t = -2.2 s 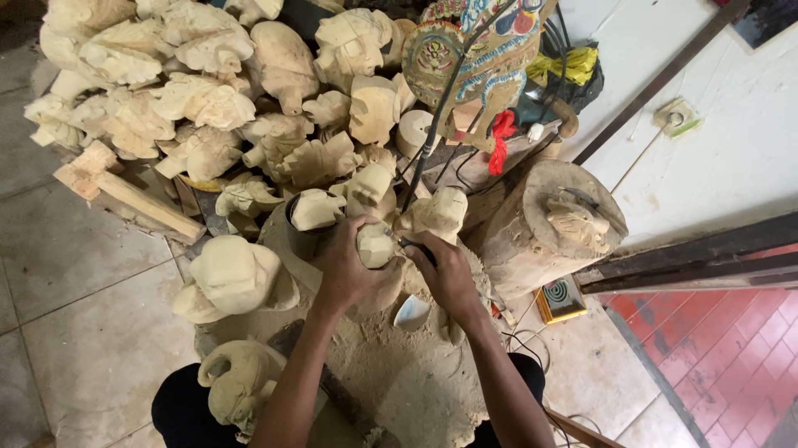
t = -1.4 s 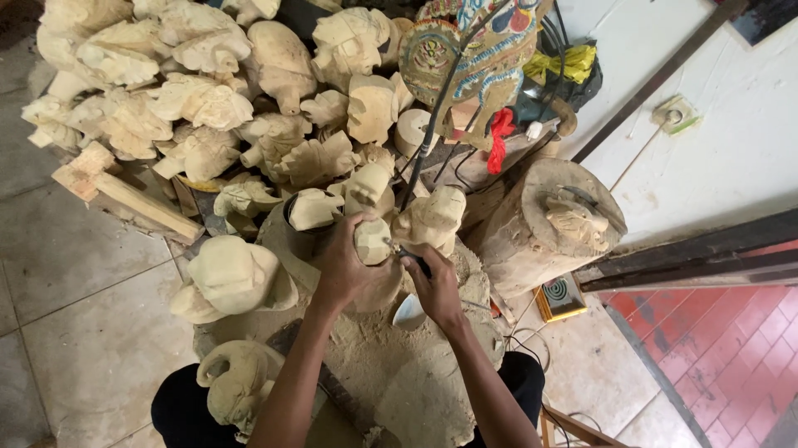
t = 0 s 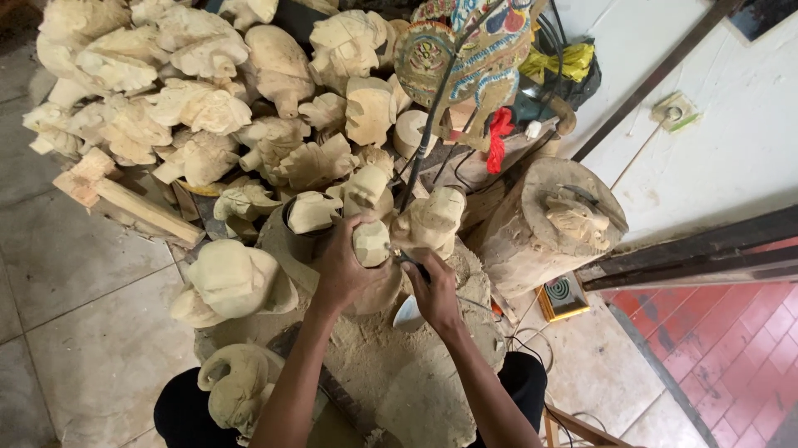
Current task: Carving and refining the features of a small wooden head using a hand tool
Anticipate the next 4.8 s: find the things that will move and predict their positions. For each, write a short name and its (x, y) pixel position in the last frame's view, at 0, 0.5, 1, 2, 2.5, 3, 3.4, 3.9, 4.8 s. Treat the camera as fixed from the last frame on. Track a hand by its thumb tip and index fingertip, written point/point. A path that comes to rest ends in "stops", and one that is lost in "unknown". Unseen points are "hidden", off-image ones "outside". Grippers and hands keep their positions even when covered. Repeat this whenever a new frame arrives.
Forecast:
black corded rotary carving tool: (419, 266) (417, 264) (411, 266) (419, 261) (420, 254) (423, 256) (423, 252) (425, 256) (422, 243)
left hand: (390, 257)/(369, 212) (391, 260)/(368, 212) (394, 260)/(372, 209) (393, 264)/(370, 217) (392, 267)/(368, 221) (392, 270)/(370, 226) stops
right hand: (404, 263)/(405, 262) (401, 257)/(401, 255) (392, 264)/(395, 260) (405, 259)/(403, 256) (395, 253)/(394, 249) (405, 256)/(403, 251) (402, 251)/(401, 241) (404, 256)/(402, 246) (397, 244)/(398, 234)

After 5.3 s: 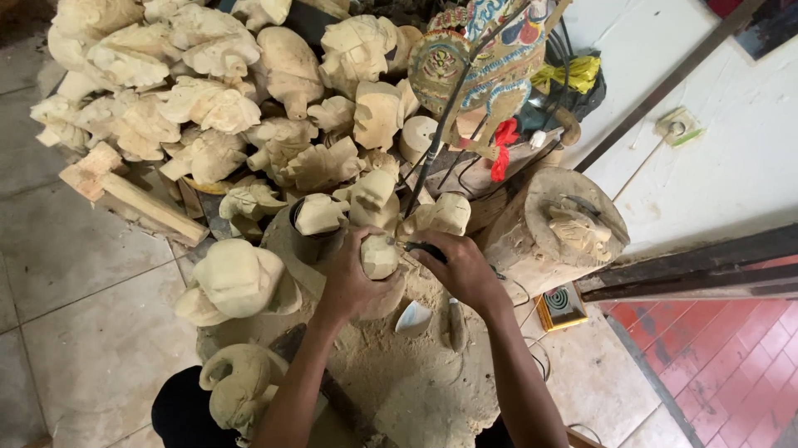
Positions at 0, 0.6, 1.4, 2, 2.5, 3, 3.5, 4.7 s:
black corded rotary carving tool: (430, 250) (428, 254) (429, 250) (420, 271) (415, 277) (416, 278) (418, 279) (421, 269)
left hand: (400, 271)/(378, 229) (395, 267)/(373, 226) (396, 264)/(373, 225) (400, 271)/(375, 223) (397, 275)/(372, 231) (396, 270)/(373, 230) (392, 269)/(374, 227) (402, 264)/(381, 208)
right hand: (410, 249)/(407, 236) (404, 256)/(401, 242) (403, 251)/(411, 252) (406, 271)/(410, 268) (398, 274)/(401, 268) (404, 273)/(407, 262) (404, 283)/(408, 269) (405, 272)/(411, 262)

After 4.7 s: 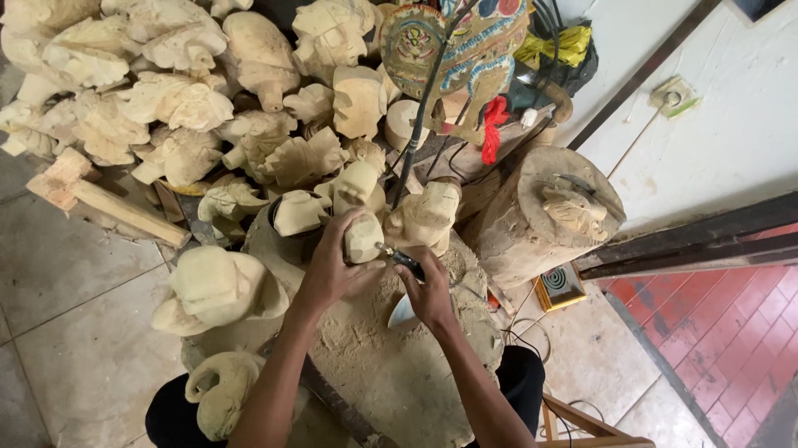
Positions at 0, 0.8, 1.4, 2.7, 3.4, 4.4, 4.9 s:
left hand: (387, 260)/(361, 202) (380, 254)/(360, 206) (379, 254)/(358, 206) (382, 256)/(362, 206) (383, 258)/(360, 209) (375, 249)/(357, 204) (376, 251)/(352, 204)

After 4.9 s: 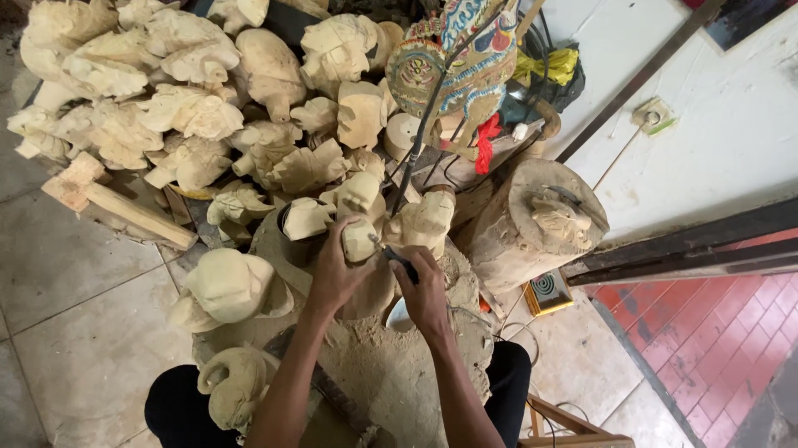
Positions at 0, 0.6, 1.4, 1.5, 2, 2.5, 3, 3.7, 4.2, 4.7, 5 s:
right hand: (391, 263)/(394, 260) (386, 263)/(392, 266) (384, 264)/(386, 261) (381, 266)/(384, 263) (384, 261)/(388, 260) (393, 260)/(394, 257) (393, 259)/(390, 254) (385, 252)/(387, 243) (384, 256)/(380, 244) (389, 253)/(387, 243) (399, 254)/(397, 245)

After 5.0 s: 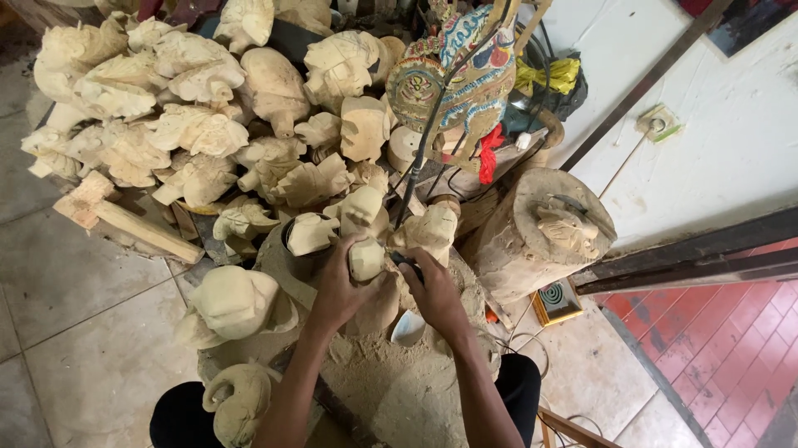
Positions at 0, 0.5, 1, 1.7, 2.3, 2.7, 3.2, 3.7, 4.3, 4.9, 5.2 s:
black corded rotary carving tool: (411, 265) (407, 275) (402, 279) (403, 276) (409, 270) (412, 270) (397, 271) (391, 282) (401, 272) stops
right hand: (402, 268)/(400, 259) (397, 278)/(394, 267) (390, 281)/(389, 275) (390, 278)/(389, 275) (401, 276)/(398, 266) (401, 274)/(399, 261) (382, 277)/(383, 272) (375, 283)/(377, 277) (392, 276)/(388, 261) (392, 276)/(390, 272) (397, 271)/(393, 270)

